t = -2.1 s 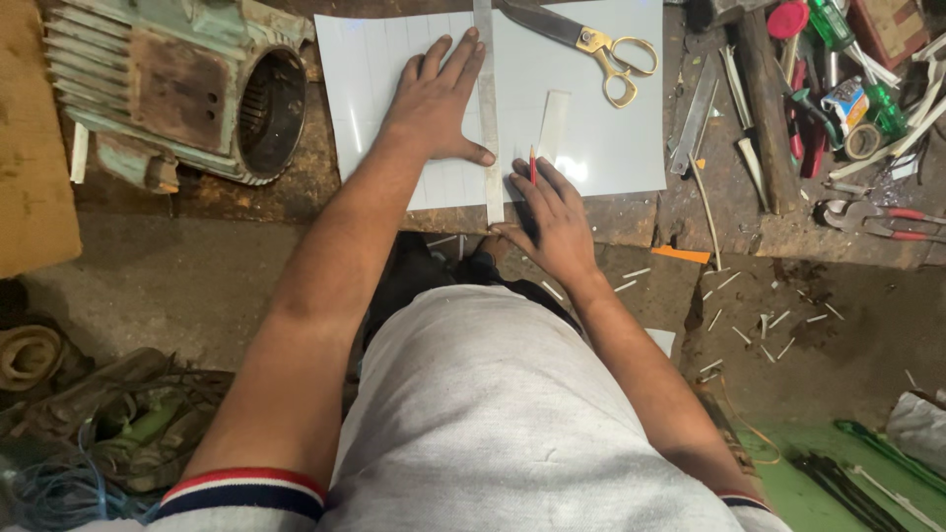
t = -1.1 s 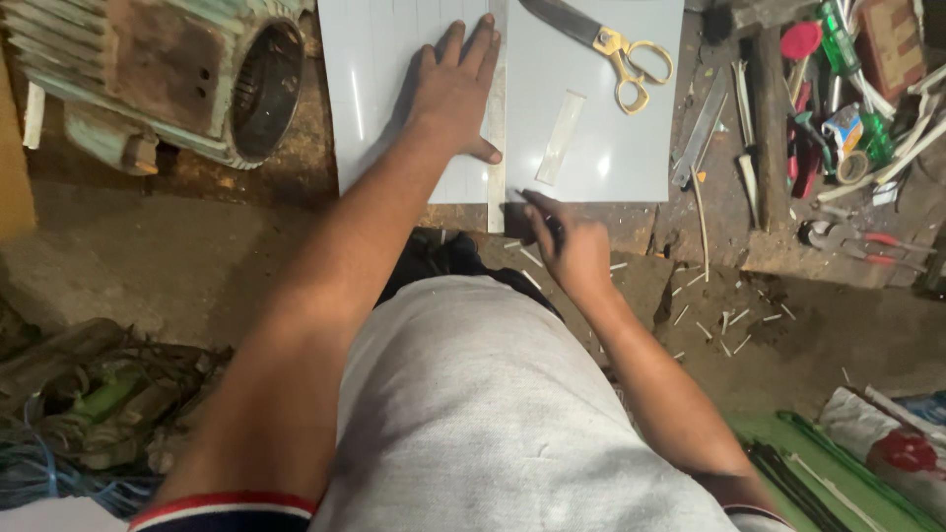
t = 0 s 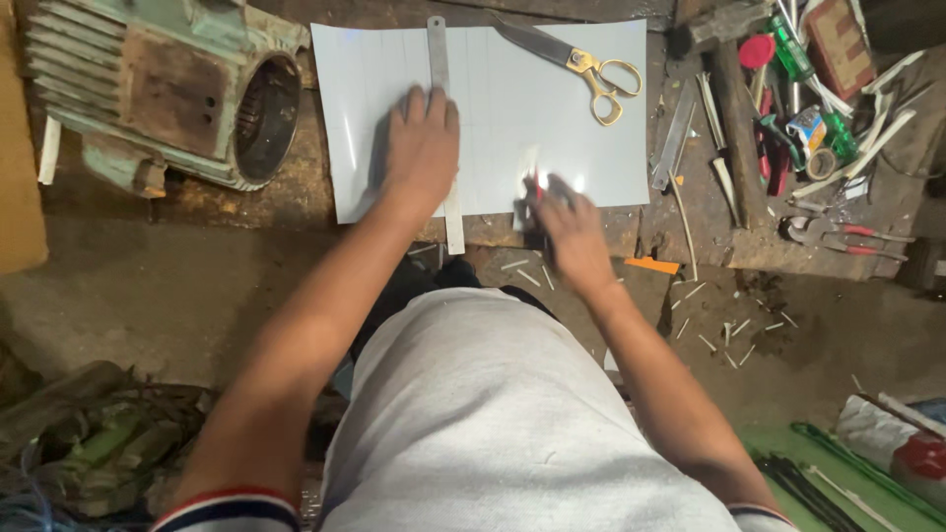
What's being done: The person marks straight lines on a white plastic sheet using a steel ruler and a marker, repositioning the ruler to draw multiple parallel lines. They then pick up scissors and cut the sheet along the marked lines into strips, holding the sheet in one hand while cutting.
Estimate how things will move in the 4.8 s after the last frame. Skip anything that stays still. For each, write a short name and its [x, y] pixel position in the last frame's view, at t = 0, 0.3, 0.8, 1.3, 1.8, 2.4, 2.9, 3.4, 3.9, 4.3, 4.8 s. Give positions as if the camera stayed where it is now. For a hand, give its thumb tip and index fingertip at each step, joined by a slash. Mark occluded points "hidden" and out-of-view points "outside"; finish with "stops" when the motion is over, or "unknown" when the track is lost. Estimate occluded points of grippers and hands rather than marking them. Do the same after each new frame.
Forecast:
steel ruler: [448, 133] [445, 126] [445, 126] [445, 126] [445, 126] [445, 126] [445, 126] [445, 126] [445, 126] [479, 137] [505, 128]
red pencil: [537, 192] [519, 232] [555, 237] [539, 234] [548, 215] [543, 175] [541, 17] [517, 20] [496, 66] [542, 184] [550, 195]
small white plastic strip: [526, 189] [503, 228] [502, 229] [508, 229] [504, 170] [495, 61] [497, 58] [494, 60] [488, 54] [590, 121] [590, 121]
left hand: [456, 169]/[451, 104] [500, 226]/[505, 200] [500, 231]/[505, 203] [501, 233]/[508, 201] [502, 162]/[507, 131] [496, 46]/[502, 9] [499, 38]/outside [497, 38]/outside [486, 52]/outside [487, 152]/[482, 84] [522, 147]/[504, 59]
right hand: [548, 230]/[531, 192] [516, 264]/[510, 239] [543, 243]/[547, 211] [528, 225]/[528, 211] [538, 216]/[536, 195] [533, 172]/[534, 148] [528, 15]/outside [504, 13]/outside [500, 89]/[488, 38] [525, 210]/[538, 171] [525, 235]/[544, 179]

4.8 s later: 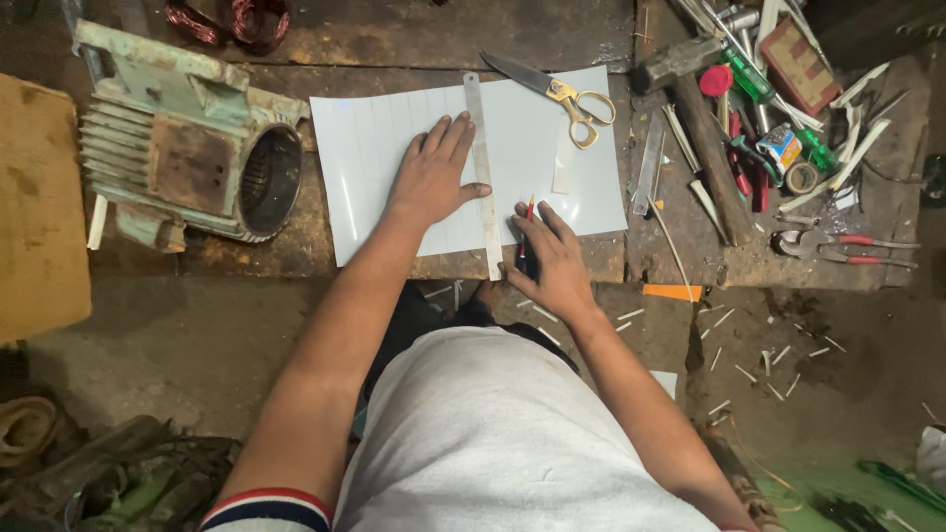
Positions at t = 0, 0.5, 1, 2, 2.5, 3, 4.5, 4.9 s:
steel ruler: [483, 173] [485, 172] [486, 171] [485, 171] [485, 169] [484, 168] [456, 187] [445, 181]
red pencil: [526, 231] [529, 226] [530, 224] [528, 227] [523, 221] [522, 198] [548, 215] [517, 272]
small white plastic strip: [563, 160] [563, 160] [563, 160] [563, 160] [563, 160] [563, 160] hidden [501, 255]
left hand: [496, 190]/[471, 114] [495, 191]/[473, 113] [490, 219]/[474, 118] [485, 225]/[471, 119] [486, 225]/[471, 120] [483, 223]/[469, 117] [450, 196]/[449, 170] [497, 259]/[496, 222]
right hand: [506, 270]/[518, 217] [506, 266]/[520, 217] [506, 266]/[520, 216] [498, 265]/[517, 216] [520, 240]/[519, 217] [510, 187]/[507, 186] [542, 241]/[536, 203] [514, 299]/[507, 275]

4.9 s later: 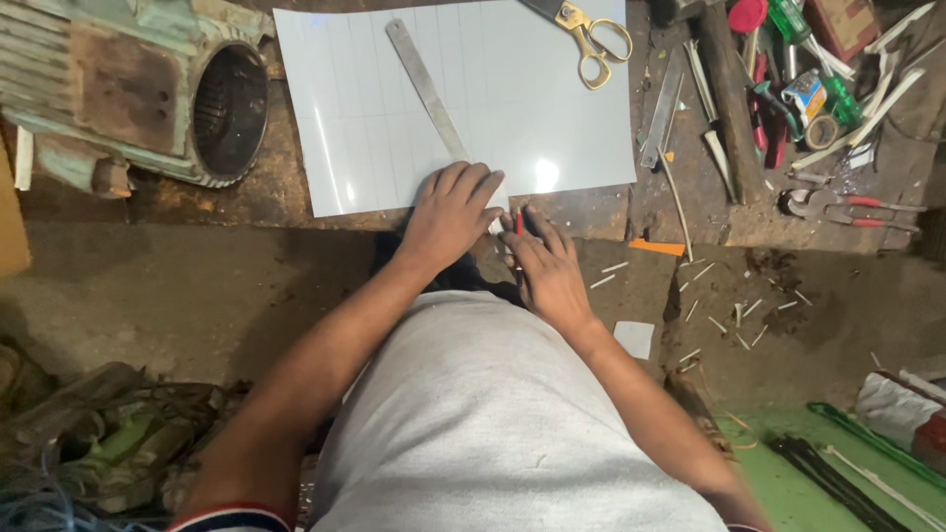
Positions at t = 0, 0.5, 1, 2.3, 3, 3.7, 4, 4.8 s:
steel ruler: [443, 121] [443, 121] [443, 121] [443, 121] [443, 121] [444, 121] [496, 124] [500, 99]
red pencil: [519, 231] [552, 238] [551, 224] [562, 182] outside [566, 93] [558, 149] [556, 152]
small white plastic strip: [500, 210] [505, 211] [503, 210] [489, 41] [489, 32] [553, 76] [563, 90] [563, 90]
left hand: [497, 215]/[498, 174] [500, 208]/[508, 174] [500, 209]/[509, 175] [492, 28]/outside [493, 18]/outside [449, 106]/[413, 34] [499, 135]/[487, 43] [505, 120]/[500, 14]
right hand: [514, 259]/[508, 233] [538, 240]/[539, 211] [541, 221]/[543, 207] [555, 182]/[557, 164] outside [547, 139]/[536, 83] [526, 188]/[542, 139] [511, 206]/[544, 139]

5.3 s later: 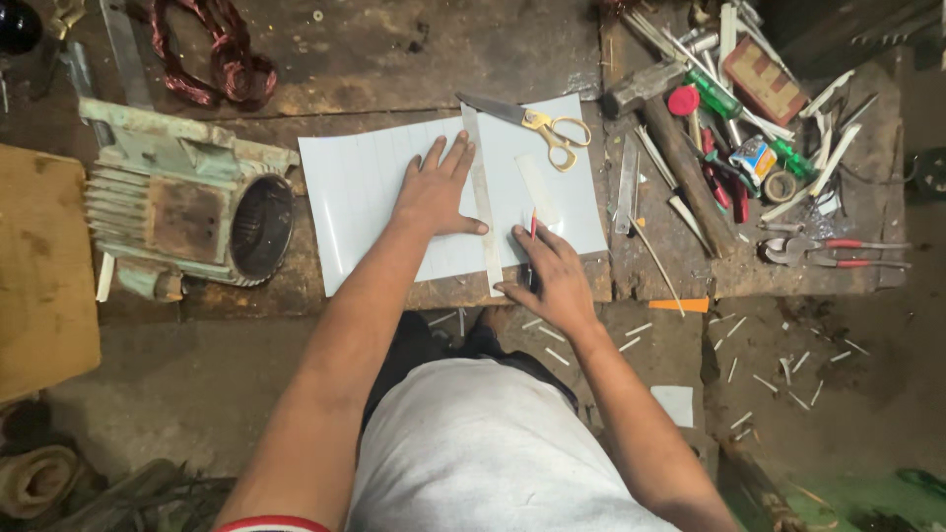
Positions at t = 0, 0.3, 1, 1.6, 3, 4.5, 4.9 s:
steel ruler: [482, 197] [483, 198] [483, 193] [482, 189] [382, 222] stops
red pencil: [532, 241] [532, 239] [520, 291] [490, 161] [489, 293] [492, 293] [501, 300]
small white plastic strip: [535, 185] [535, 185] [535, 185] hidden [475, 281] [477, 293] [476, 290]
left hand: [486, 237]/[471, 140] [487, 242]/[472, 139] [484, 239]/[469, 137] [484, 238]/[469, 140] [467, 300]/[473, 274] stops
right hand: [501, 289]/[519, 230] [502, 285]/[518, 230] [508, 282]/[504, 265] [464, 144]/[465, 122] [477, 328]/[484, 301] [486, 291]/[485, 270] [491, 295]/[490, 283]

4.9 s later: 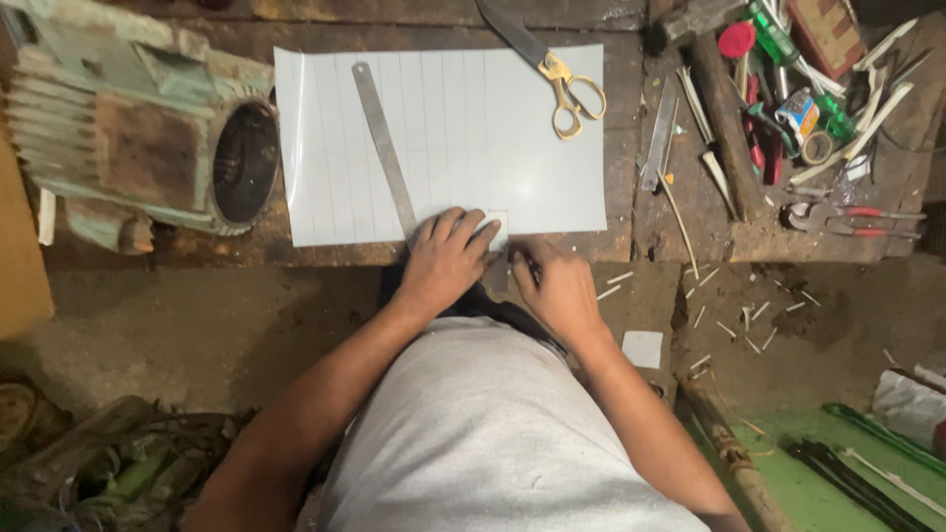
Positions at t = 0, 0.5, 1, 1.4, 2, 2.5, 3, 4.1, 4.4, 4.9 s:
steel ruler: [390, 163] [390, 163] [390, 163] [390, 163] [390, 163] [416, 188] [502, 151] stops
red pencil: [529, 262] [541, 215] [538, 207] [533, 141] [513, 64] [550, 197] [547, 212] stops
small white plastic strip: [497, 247] [492, 99] [487, 83] [487, 81] [485, 84] [556, 148] [564, 151] stops
left hand: [490, 261]/[495, 224] [497, 96]/[499, 55] [492, 83]/[496, 34] [496, 80]/[497, 32] [489, 89]/[495, 39] [426, 202]/[414, 137] [520, 165]/[507, 79] [516, 184]/[505, 84] [516, 184]/[505, 84] [510, 206]/[506, 83]
right hand: [518, 255]/[518, 241] [533, 205]/[530, 189] [531, 202]/[528, 187] [524, 129]/[527, 114] [495, 50]/[495, 25] [535, 226]/[536, 188] [506, 255]/[533, 201] stops

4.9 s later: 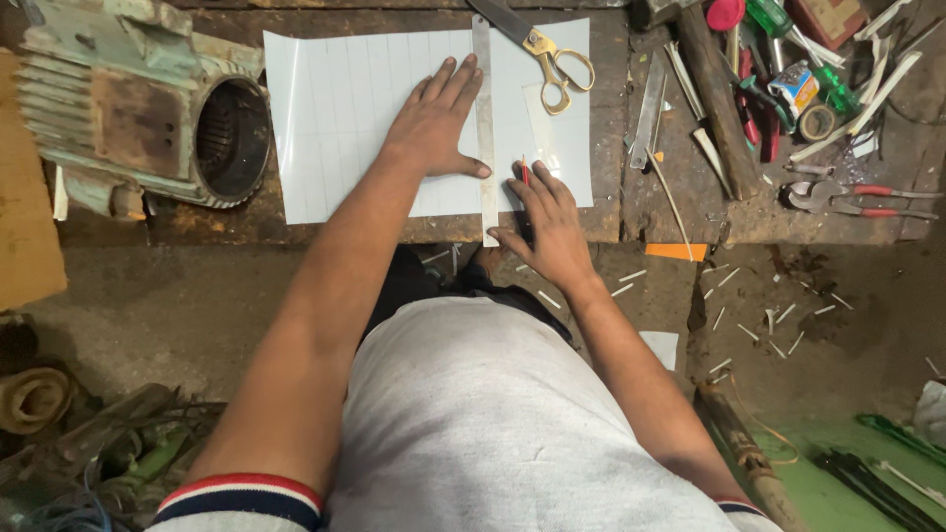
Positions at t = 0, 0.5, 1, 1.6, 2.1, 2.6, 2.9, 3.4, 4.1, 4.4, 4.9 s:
steel ruler: [486, 129] [485, 128] [483, 127] [483, 127] [481, 130] [480, 123] [479, 122] [479, 125] [432, 119] stops
red pencil: [526, 186] [526, 185] [526, 185] [527, 183] [514, 183] [502, 177] [489, 38] [539, 139] [522, 230] [552, 229] [546, 237]
small white plastic strip: [540, 123] [540, 123] [540, 123] [540, 123] [540, 123] [540, 123] [540, 123] [519, 167] [491, 228] stops
left hand: [490, 184]/[483, 61] [490, 186]/[481, 61] [488, 182]/[480, 60] [490, 183]/[480, 61] [488, 180]/[479, 60] [487, 177]/[477, 59] [487, 177]/[474, 65] [487, 179]/[476, 62] [490, 229]/[495, 193] [494, 228]/[499, 202] [494, 225]/[499, 202]
right hand: [487, 231]/[511, 175] [486, 231]/[511, 176] [486, 231]/[510, 175] [488, 229]/[513, 178] [510, 194]/[504, 160] [493, 179]/[487, 136] [464, 22]/outside [544, 172]/[527, 137] [514, 272]/[508, 237] [541, 237]/[547, 212] [536, 234]/[536, 218]

